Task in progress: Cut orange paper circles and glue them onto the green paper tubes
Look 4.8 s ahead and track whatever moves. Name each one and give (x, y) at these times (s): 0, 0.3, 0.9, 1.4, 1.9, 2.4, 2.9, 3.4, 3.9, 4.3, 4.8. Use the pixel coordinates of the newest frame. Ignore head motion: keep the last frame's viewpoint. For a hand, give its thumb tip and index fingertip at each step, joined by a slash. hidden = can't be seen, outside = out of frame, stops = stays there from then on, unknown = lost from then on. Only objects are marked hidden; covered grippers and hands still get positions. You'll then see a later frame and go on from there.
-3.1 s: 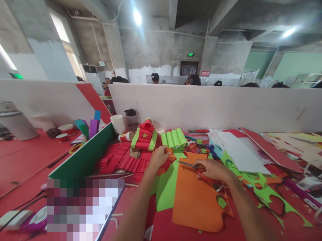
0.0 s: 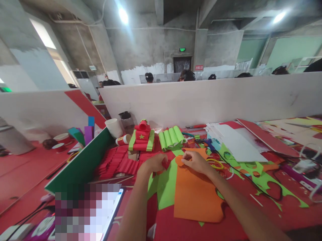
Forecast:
small orange paper circle: (180, 161) (180, 162) (181, 159) (181, 154) (181, 153) (183, 152) (183, 153) (183, 152) (184, 153) (183, 155) (183, 158)
left hand: (162, 171)/(166, 164) (159, 173)/(164, 167) (162, 167)/(164, 165) (179, 155)/(181, 157) (181, 154)/(180, 147) (182, 155)/(184, 146) (182, 158)/(186, 148) (182, 156)/(183, 148) (169, 149)/(171, 149) (173, 151)/(176, 150) (178, 149)/(178, 149)
right hand: (182, 161)/(184, 163) (182, 163)/(183, 161) (183, 159)/(183, 157) (183, 155)/(182, 152) (183, 153)/(183, 151) (185, 152)/(184, 148) (185, 154)/(183, 152) (186, 152)/(185, 152) (186, 153)/(186, 153) (185, 155)/(182, 152) (186, 158)/(181, 154)

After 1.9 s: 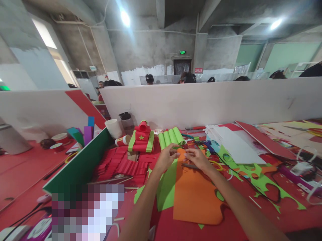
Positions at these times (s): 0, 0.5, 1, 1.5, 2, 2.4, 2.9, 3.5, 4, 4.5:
left hand: (181, 155)/(180, 149) (181, 156)/(184, 147) (181, 159)/(186, 150) (182, 157)/(182, 149) (169, 150)/(171, 150) (173, 152)/(176, 152) (178, 150)/(177, 151) (192, 128)/(193, 127) (184, 147)/(185, 147) (163, 158)/(165, 157)
right hand: (183, 154)/(182, 153) (184, 153)/(183, 149) (185, 155)/(183, 153) (185, 154)/(185, 153) (185, 154)/(185, 154) (184, 157)/(182, 154) (186, 159)/(181, 156) (187, 160)/(181, 156) (187, 156)/(183, 153) (185, 161)/(183, 158)

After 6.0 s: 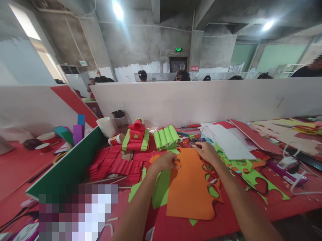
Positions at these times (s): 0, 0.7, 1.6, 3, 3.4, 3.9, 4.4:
scissors with yellow and red handles: (200, 145) (223, 141) (231, 156) stops
left hand: (176, 169)/(174, 165) (177, 168)/(175, 165) (168, 160)/(169, 159) (172, 161)/(175, 155) stops
right hand: (193, 145)/(194, 150) (216, 140)/(217, 140) (177, 169)/(175, 166) (188, 150)/(186, 153) (190, 151)/(189, 154) (188, 146)/(185, 146) (187, 153)/(183, 151)

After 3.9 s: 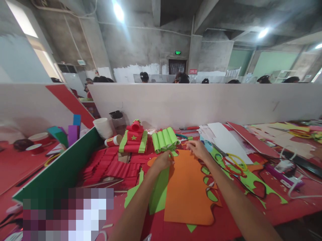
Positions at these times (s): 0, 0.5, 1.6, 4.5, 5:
large orange paper sheet: (188, 187) (188, 187) (183, 201) (173, 184) (178, 209)
left hand: (172, 163)/(173, 158) (171, 163)/(172, 158) (173, 158)/(169, 157) (176, 151)/(174, 145) (182, 163)/(176, 160)
right hand: (187, 148)/(184, 149) (185, 156)/(182, 154) (181, 156)/(179, 155) (194, 160)/(192, 158) (180, 160)/(180, 156)

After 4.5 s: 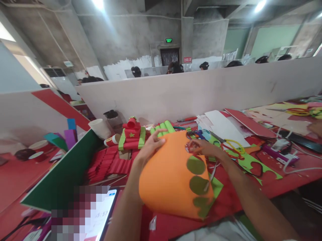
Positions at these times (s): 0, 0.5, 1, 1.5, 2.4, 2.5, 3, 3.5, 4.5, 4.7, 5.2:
large orange paper sheet: (174, 174) (181, 195) (182, 194) (187, 192) (189, 197) (191, 188) stops
small orange paper circle: hidden (175, 148) hidden hidden (175, 155) stops
left hand: (172, 143)/(171, 137) (181, 153)/(175, 151) (175, 156)/(173, 152) (172, 159)/(172, 151) (169, 157)/(172, 157) (170, 161)/(176, 160) (174, 169)/(176, 160) (172, 165)/(176, 158) (173, 163)/(178, 159) (173, 164)/(178, 158) (173, 166)/(178, 159)
right hand: (192, 149)/(191, 148) (179, 151)/(179, 148) (178, 151)/(177, 149) (179, 146)/(177, 147) (182, 157)/(176, 159) (183, 157)/(176, 159) (181, 157)/(175, 159) (180, 155)/(175, 158) (200, 137)/(200, 132) (195, 137)/(195, 133) (192, 139)/(190, 133)

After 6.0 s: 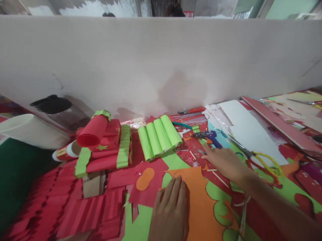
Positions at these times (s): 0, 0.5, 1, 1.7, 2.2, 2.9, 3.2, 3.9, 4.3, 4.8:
large orange paper sheet: (199, 209) (199, 209) (199, 209) (197, 217) (197, 218) (200, 212) stops
blue-gray pen: (202, 152) (202, 153) (197, 176) (211, 200) (202, 189) (215, 166) (227, 161) (199, 168) stops
left hand: (180, 203)/(185, 185) (182, 203)/(187, 185) (182, 200)/(188, 184) (176, 206)/(184, 191) (177, 204)/(185, 188) (180, 200)/(187, 186) (182, 198)/(188, 184) (183, 202)/(187, 189) (182, 198)/(187, 186) (181, 196)/(187, 186)
right hand: (204, 157)/(205, 151) (213, 157)/(202, 156) (200, 171)/(193, 171) (203, 194)/(197, 198) (198, 184)/(197, 191) (216, 161)/(210, 162) (210, 154)/(201, 154) (187, 171)/(189, 174) (187, 172)/(188, 176) (189, 176)/(192, 178)

